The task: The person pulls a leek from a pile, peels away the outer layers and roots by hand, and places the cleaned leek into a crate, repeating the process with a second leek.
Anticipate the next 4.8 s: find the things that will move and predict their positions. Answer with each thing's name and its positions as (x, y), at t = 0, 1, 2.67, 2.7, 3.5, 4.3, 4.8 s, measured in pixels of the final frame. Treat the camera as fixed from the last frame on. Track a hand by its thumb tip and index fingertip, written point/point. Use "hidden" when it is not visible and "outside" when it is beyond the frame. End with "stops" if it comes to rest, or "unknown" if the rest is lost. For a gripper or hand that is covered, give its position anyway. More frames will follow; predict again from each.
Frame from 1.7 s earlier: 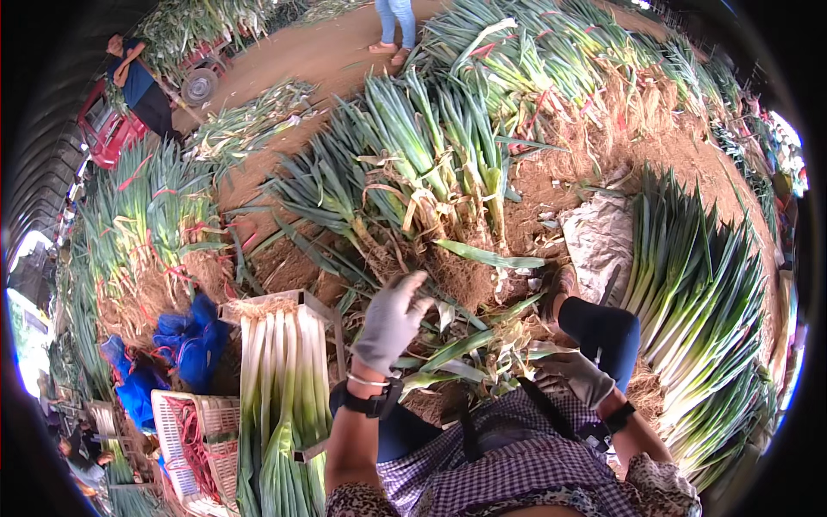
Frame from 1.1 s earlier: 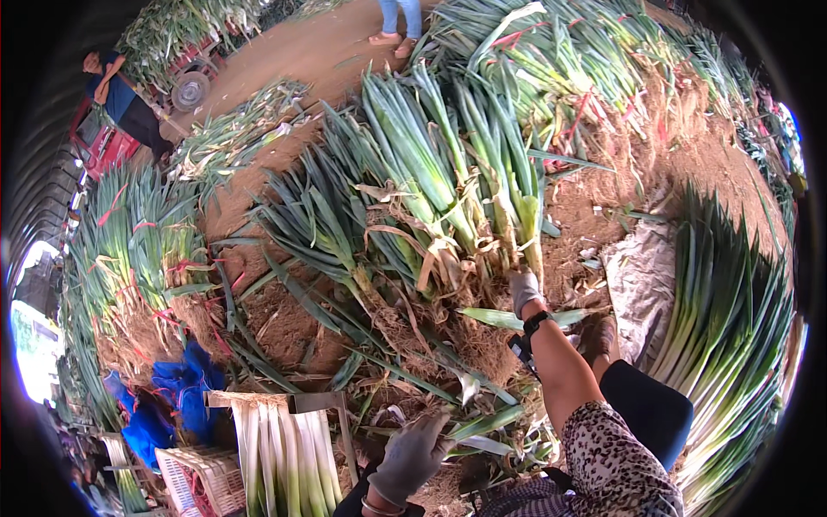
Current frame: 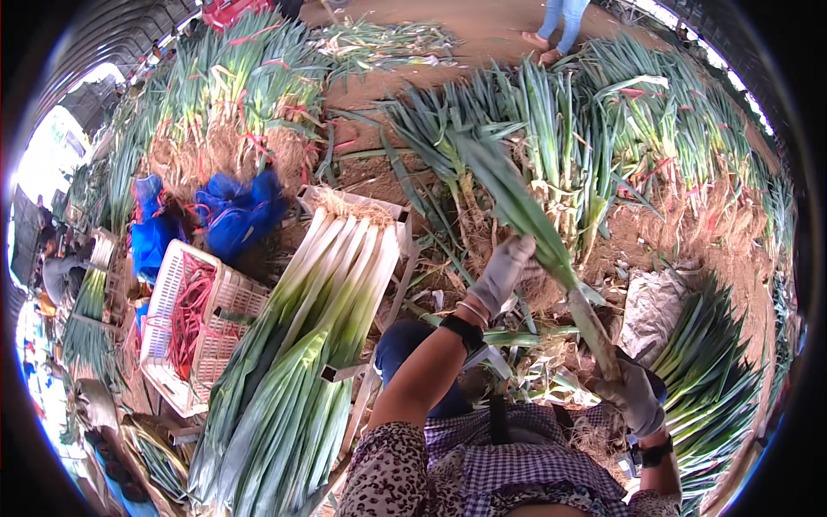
long leek with green leaves: (553, 258) (456, 223) (471, 227) (475, 226) (448, 222) (471, 224) (485, 238)
left hand: (531, 237)/(540, 236) (461, 219)/(465, 221) (463, 215)/(467, 206) (465, 217)/(470, 208) (441, 206)/(449, 201) (463, 220)/(483, 216) (479, 238)/(496, 223)
right hand: (597, 383)/(599, 374) (516, 327)/(515, 322) (493, 257)/(499, 243) (478, 245)/(485, 228) (559, 354)/(576, 345) (491, 266)/(491, 254) (496, 310)/(500, 312)

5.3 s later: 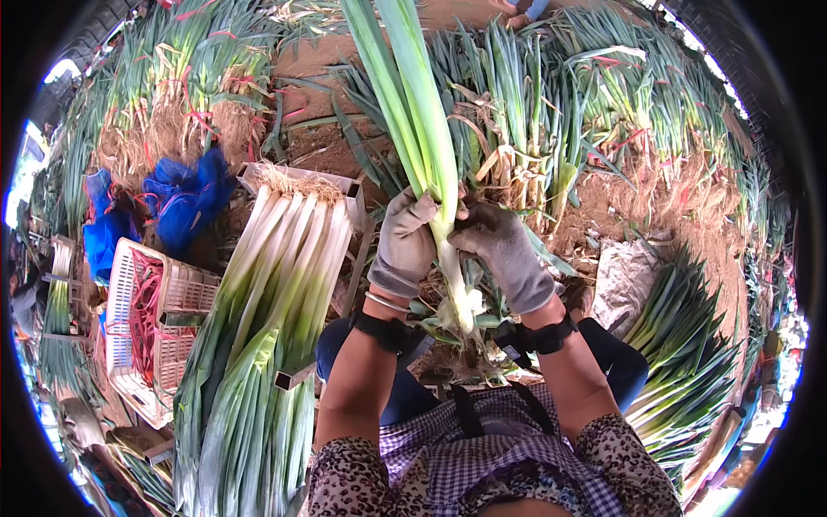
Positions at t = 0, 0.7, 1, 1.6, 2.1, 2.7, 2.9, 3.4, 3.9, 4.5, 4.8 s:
long leek with green leaves: (439, 207) (433, 210) (450, 216) (438, 207) (422, 194) (380, 189) (378, 185) (364, 186) (328, 189) (327, 189) (335, 187)
left hand: (426, 197)/(448, 185) (418, 211)/(450, 197) (435, 220)/(455, 196) (431, 192)/(431, 180) (442, 202)/(433, 184) (409, 180)/(395, 177) (405, 177)/(389, 173) (382, 169)/(361, 175) (306, 174)/(321, 170) (285, 178)/(332, 151) (294, 175)/(338, 148)
right hand: (456, 238)/(454, 224) (456, 246)/(447, 243) (453, 251)/(444, 245) (443, 246)/(460, 213) (474, 248)/(481, 241) (459, 278)/(462, 232) (443, 274)/(447, 266) (476, 313)/(485, 296) (505, 337)/(511, 300) (501, 316)/(504, 298) (429, 273)/(438, 263)

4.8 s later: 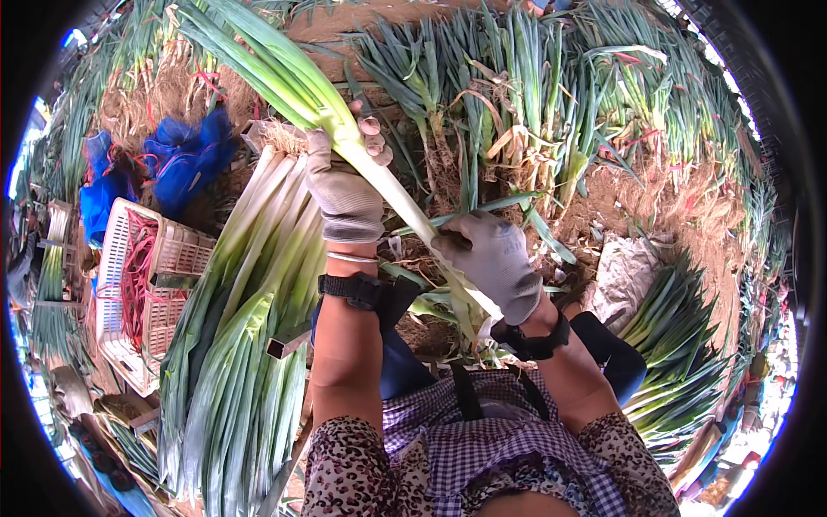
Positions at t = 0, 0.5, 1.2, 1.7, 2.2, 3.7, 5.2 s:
long leek with green leaves: (349, 142) (321, 152) (372, 145) (346, 151) (368, 153) (443, 163) (403, 154)
left hand: (306, 127)/(355, 102) (278, 135)/(324, 110) (394, 134)/(392, 138) (362, 133)/(358, 141) (382, 135)/(378, 141) (447, 154)/(445, 157) (398, 125)/(398, 139)
right hand: (439, 241)/(448, 233) (521, 254)/(512, 245) (485, 274)/(490, 267) (506, 322)/(505, 298) (510, 287)/(500, 269) (573, 396)/(581, 365) (655, 273)/(660, 254)

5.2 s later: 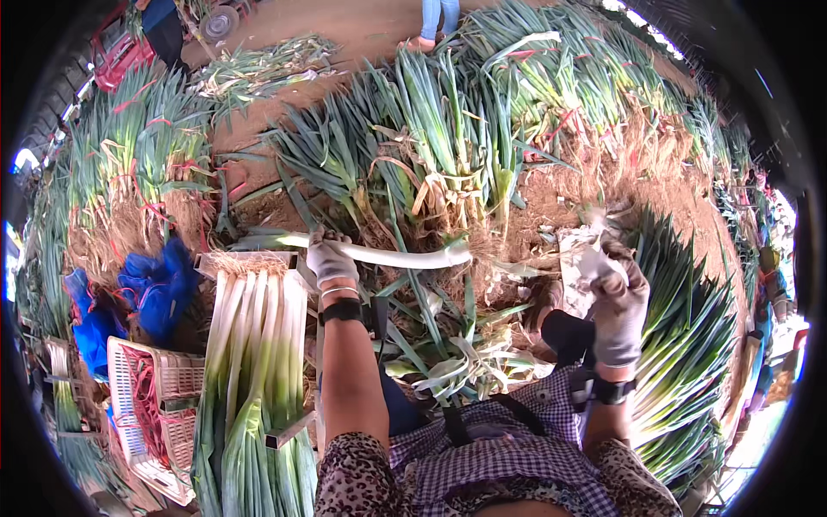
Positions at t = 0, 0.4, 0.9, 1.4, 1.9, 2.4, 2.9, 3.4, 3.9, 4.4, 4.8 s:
long leek with green leaves: (331, 247) (335, 238) (335, 242) (331, 243) (347, 243) (382, 227) (454, 263) (513, 290) (486, 325) (437, 344) (408, 368)
left hand: (319, 223)/(322, 236) (328, 213)/(329, 223) (324, 217)/(325, 225) (326, 221)/(328, 229) (331, 220)/(334, 230) (378, 213)/(386, 216) (421, 244)/(440, 232) (471, 281)/(485, 235) (478, 341)/(475, 319) (451, 351)/(438, 337) (417, 369)/(398, 361)
right hand: (579, 276)/(581, 254) (484, 295)/(473, 265) (579, 254)/(572, 226) (590, 244)/(590, 232) (498, 260)/(497, 219) (529, 304)/(526, 271) (549, 278)/(526, 254) (525, 292)/(511, 267) (564, 279)/(566, 258) (525, 269)/(525, 263) (592, 177)/(584, 176)

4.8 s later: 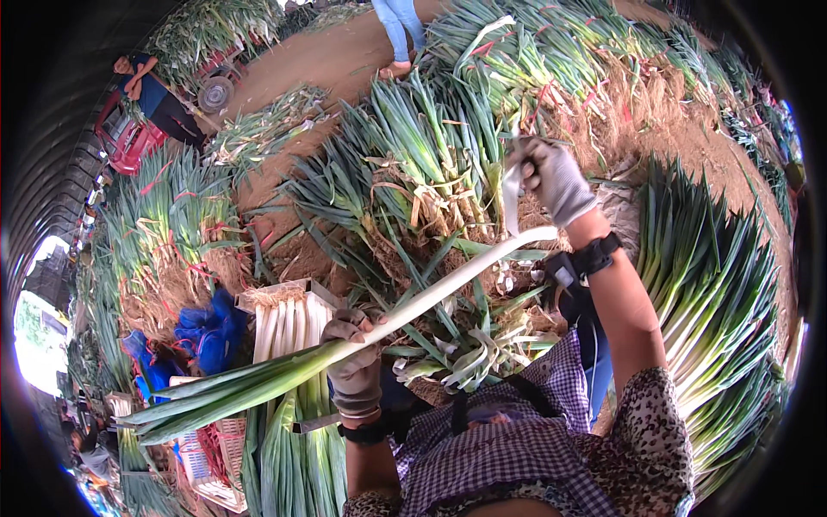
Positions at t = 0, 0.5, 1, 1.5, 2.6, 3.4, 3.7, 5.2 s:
long leek with green leaves: (355, 341) (311, 386) (268, 430) (266, 422) (269, 394) (270, 412) stops
leek with splayed green leaves: (432, 173) (432, 173) (432, 173) (432, 173) (432, 173) (432, 173) (439, 180) (434, 193)
left hand: (375, 346)/(358, 341) (324, 387)/(309, 386) (260, 437)/(260, 428) (276, 443)/(258, 431) (264, 414)/(257, 405) (422, 320)/(417, 302) (418, 321)/(413, 306) (433, 321)/(429, 307)
right hand: (523, 146)/(515, 148) (592, 152)/(590, 158) (607, 153)/(602, 155) (571, 204)/(567, 207) (500, 281)/(500, 289) (425, 230)/(423, 206) (435, 237)/(426, 222) (458, 237)/(448, 239)

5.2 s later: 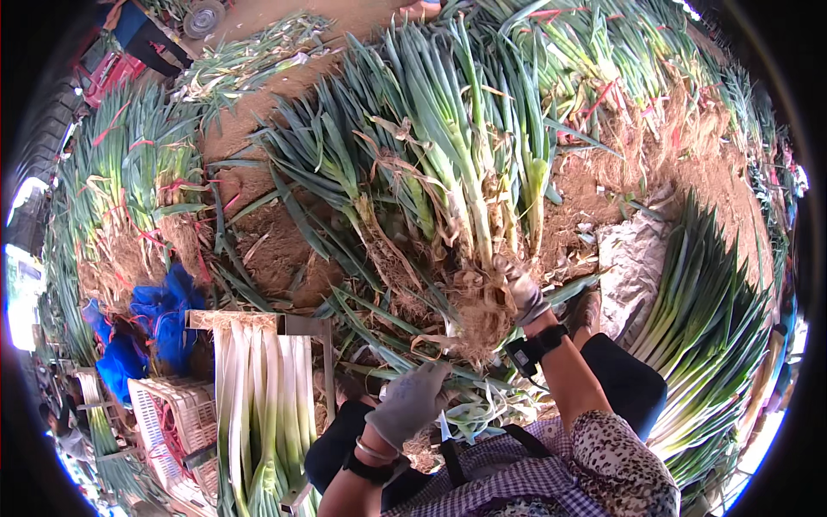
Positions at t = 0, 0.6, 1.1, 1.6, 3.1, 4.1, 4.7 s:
leek with splayed green leaves: (474, 200) (490, 277) (342, 338) (307, 374) (311, 376) (292, 378) (271, 354)
left hand: (453, 393)/(447, 367) (452, 334)/(450, 322) (330, 310)/(338, 297) (292, 337)/(291, 319) (318, 337)/(320, 320) (305, 321)/(298, 313) (306, 318)/(301, 315)
right hand: (492, 266)/(477, 263) (513, 394)/(517, 379) (424, 357)/(430, 317) (507, 388)/(516, 376) (512, 392)/(523, 359) (477, 423)/(482, 409) (437, 426)/(445, 409)

